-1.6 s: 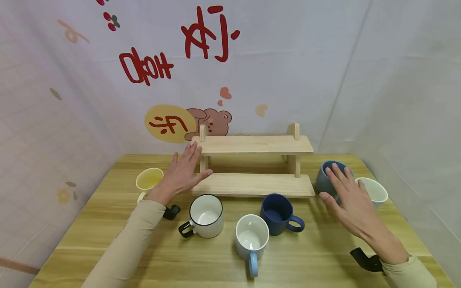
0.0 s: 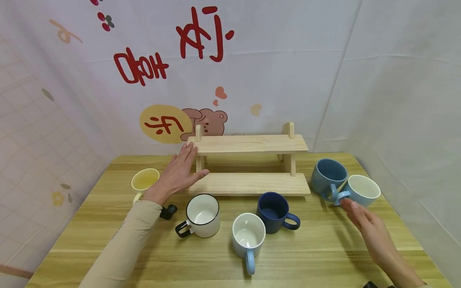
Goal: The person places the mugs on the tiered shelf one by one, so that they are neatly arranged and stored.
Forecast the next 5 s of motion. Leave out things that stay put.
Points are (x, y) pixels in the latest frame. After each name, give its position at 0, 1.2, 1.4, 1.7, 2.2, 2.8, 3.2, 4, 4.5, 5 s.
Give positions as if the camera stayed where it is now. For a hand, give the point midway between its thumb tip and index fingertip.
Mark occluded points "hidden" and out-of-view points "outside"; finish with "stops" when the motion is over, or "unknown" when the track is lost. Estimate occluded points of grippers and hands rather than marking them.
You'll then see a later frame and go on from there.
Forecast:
light blue mug with white interior: (359, 193) (361, 194) (364, 196) (367, 196) (374, 182) (363, 163) (339, 150) (295, 133) (284, 131) (280, 131)
right hand: (349, 204) (352, 205) (357, 209) (368, 210) (379, 199) (372, 183) (349, 170) (305, 147) (288, 140) (284, 139)

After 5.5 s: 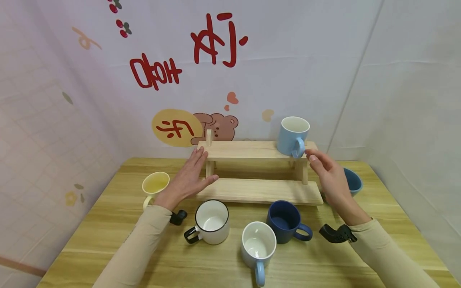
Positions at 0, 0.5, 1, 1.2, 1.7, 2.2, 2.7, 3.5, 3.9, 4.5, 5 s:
large teal blue mug: (351, 182) (351, 182) (351, 182) (351, 182) (351, 182) (342, 188) (342, 188) (358, 171) (353, 158) (308, 134) (277, 131)
right hand: (310, 154) (339, 174) (367, 193) (369, 199) (362, 205) (346, 202) (347, 204) (374, 193) (370, 183) (321, 155) (280, 147)

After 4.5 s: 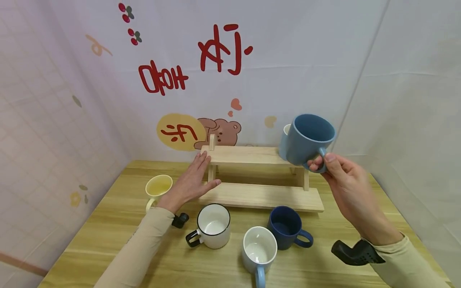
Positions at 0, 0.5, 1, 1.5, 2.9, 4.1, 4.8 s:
large teal blue mug: (310, 141) (280, 137) (269, 139) stops
yellow mug: (158, 188) (158, 188) (158, 188) (158, 188) (158, 188) (163, 192) (161, 178)
right hand: (322, 161) (282, 152) (270, 150) (267, 150) (314, 207) (313, 213) (313, 213)

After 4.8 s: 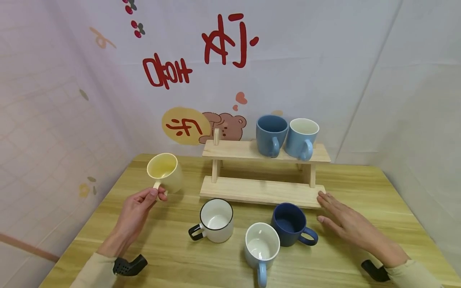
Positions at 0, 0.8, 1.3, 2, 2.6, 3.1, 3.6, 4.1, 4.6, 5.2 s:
yellow mug: (165, 173) (194, 153) (217, 141) (231, 136) (238, 136) stops
left hand: (159, 195) (189, 174) (214, 158) (232, 148) (239, 145) (238, 145) (212, 163) (186, 209) (191, 232) (196, 238)

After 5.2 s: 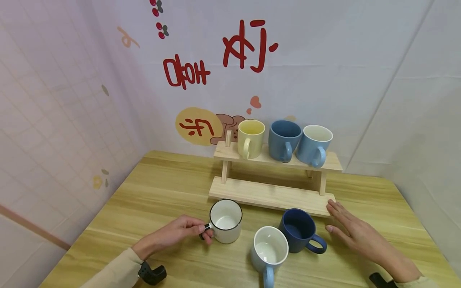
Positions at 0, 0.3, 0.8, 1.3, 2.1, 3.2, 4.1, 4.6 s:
white mug with black rim and handle: (225, 222) (225, 221) (223, 206) (226, 193) (232, 182) (238, 178) stops
left hand: (206, 236) (205, 235) (205, 226) (214, 216) (228, 202) (238, 196) (224, 201) (239, 244)

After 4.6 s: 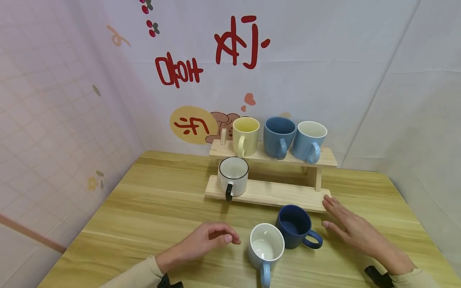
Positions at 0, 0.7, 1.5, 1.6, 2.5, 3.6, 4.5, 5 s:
pale blue mug with white interior: (266, 247) (266, 246) (258, 239) (258, 238) (258, 214) (266, 180) stops
left hand: (235, 242) (265, 285) (244, 261) (242, 259) (242, 238) (265, 200) (273, 198) (263, 204)

